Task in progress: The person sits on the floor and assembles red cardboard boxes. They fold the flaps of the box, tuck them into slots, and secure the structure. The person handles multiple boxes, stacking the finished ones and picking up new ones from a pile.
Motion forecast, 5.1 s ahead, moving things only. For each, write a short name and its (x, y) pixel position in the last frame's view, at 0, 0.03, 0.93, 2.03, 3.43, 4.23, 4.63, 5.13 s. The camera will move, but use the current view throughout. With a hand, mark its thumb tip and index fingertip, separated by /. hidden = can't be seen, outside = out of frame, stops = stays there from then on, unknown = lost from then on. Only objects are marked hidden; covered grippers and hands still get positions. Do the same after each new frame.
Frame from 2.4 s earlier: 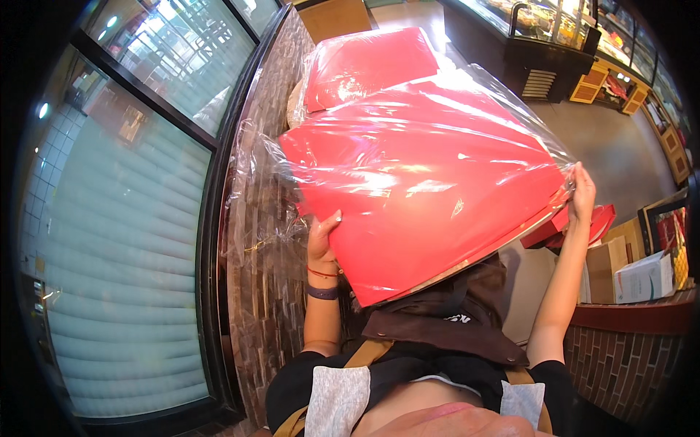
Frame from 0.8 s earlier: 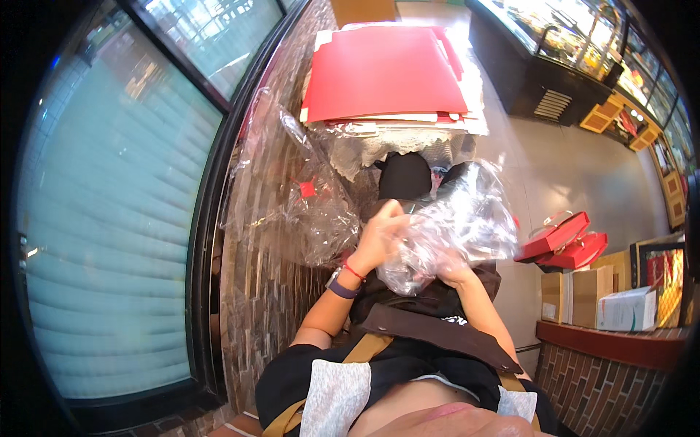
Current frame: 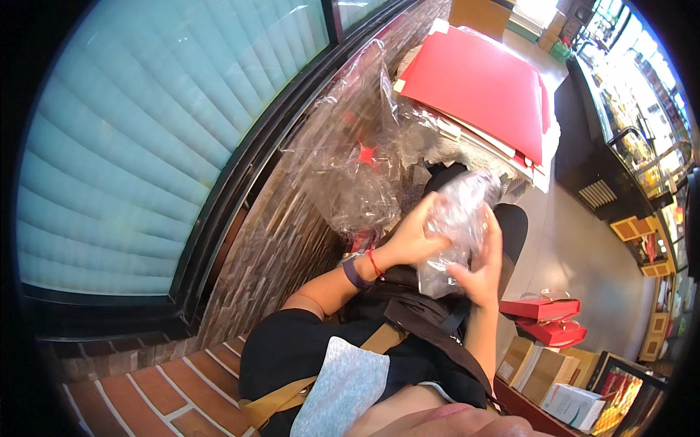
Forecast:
clear plastic wrapper: (457, 227) (451, 221) (372, 97) (364, 188) stops
red box blank with white inside: (476, 90) (476, 90) (476, 90) (477, 90) (476, 69) (503, 47) (535, 42) (558, 39)
left hand: (453, 240)/(448, 196) (452, 234)/(446, 193) (375, 191)/(374, 173) (376, 408)/(331, 403) (395, 406)/(381, 397) (481, 224)/(499, 172) (493, 187)/(491, 167) (467, 122)/(470, 118)
right hand: (449, 258)/(489, 206) (444, 256)/(485, 204) (371, 123)/(385, 116) (522, 146)/(545, 158) (545, 87)/(546, 90) (610, 89)/(600, 78) (640, 95)/(633, 82) unknown

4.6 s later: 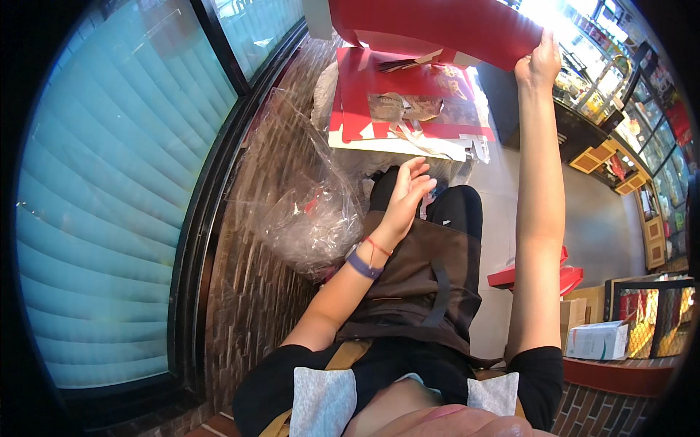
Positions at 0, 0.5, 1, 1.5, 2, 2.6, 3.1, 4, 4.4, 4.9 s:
red box blank with white inside: (437, 24) (456, 12) (513, 43) (438, 47) (494, 46) (586, 183) (588, 245) (446, 163) (436, 156) (442, 172)
left hand: (431, 180)/(425, 160) (393, 124)/(395, 119) (385, 138)/(381, 135) (379, 136)/(385, 137) (361, 132)/(367, 131) (405, 141)/(402, 127) (494, 225)/(512, 236) (398, 199)/(374, 177) (408, 226)/(400, 219) (390, 226)/(382, 226)
right hand: (554, 34)/(544, 24) (578, 20)/(562, 12) (630, 125)/(614, 87) (525, 79)/(514, 80) (559, 95)/(549, 79) (655, 313)/(652, 294) (521, 255)/(538, 255) (413, 279)/(422, 251) (453, 231)/(470, 219) (509, 197)/(509, 201)

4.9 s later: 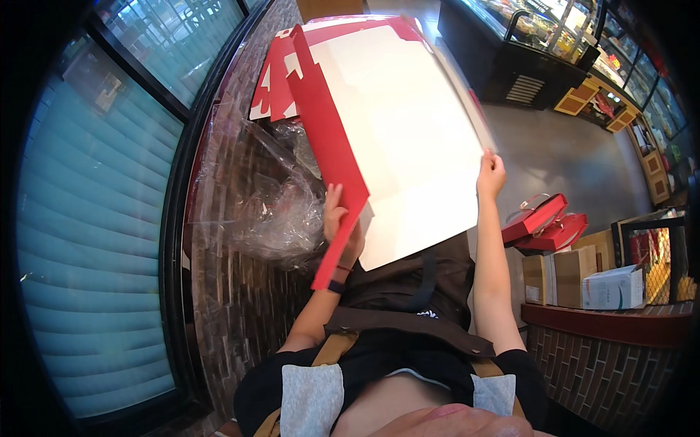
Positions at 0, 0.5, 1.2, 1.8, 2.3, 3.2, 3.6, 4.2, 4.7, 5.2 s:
red box blank with white inside: (394, 142) (414, 159) (407, 158) (408, 136) (428, 145) (428, 152) stops
left hand: (357, 209)/(349, 211) (322, 193)/(318, 192) (294, 187)/(302, 196) (380, 197)/(395, 151) (380, 208)/(386, 163) (400, 212)/(403, 205) (398, 217)/(404, 201) (416, 215)/(420, 193) (405, 220)/(411, 210) (410, 224)/(413, 216)
right hand: (485, 152)/(487, 157) (498, 217)/(503, 217) (464, 239)/(460, 224) (472, 213)/(470, 209) (456, 236)/(485, 194) (451, 249)/(457, 229) (468, 254)/(479, 233) (466, 237)/(485, 214) (460, 253)/(464, 237) (449, 251)/(456, 234)

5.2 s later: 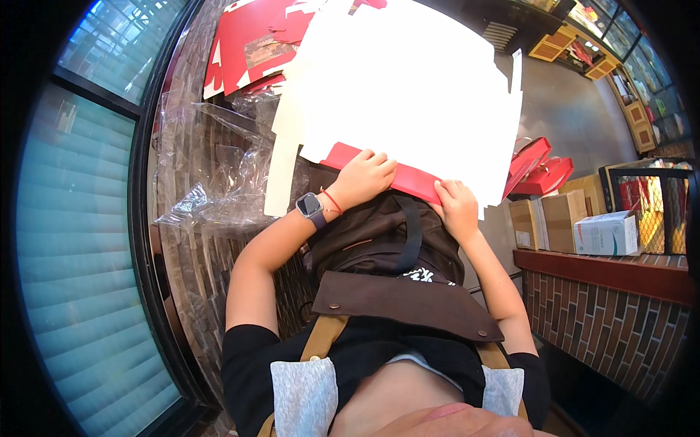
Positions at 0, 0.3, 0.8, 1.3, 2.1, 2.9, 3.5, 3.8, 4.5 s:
red box blank with white inside: (401, 101) (398, 101) (403, 98) (392, 100) (378, 99) (398, 108) (418, 103) (417, 94) (411, 87)
left hand: (387, 179)/(389, 170) (400, 187)/(396, 182) (369, 162)/(343, 151) (368, 149)/(350, 127) (310, 150)/(286, 127) (331, 211)/(322, 156) (338, 173)/(335, 159) (347, 166)/(330, 161) (336, 166)/(321, 145)
right hand: (432, 203)/(438, 185) (431, 202)/(437, 188) (429, 181)/(446, 182) (431, 174)/(440, 178) (380, 203)/(374, 173) (443, 200)/(450, 202) (452, 172)/(462, 169) (419, 189)/(427, 165) (408, 172)/(428, 149)

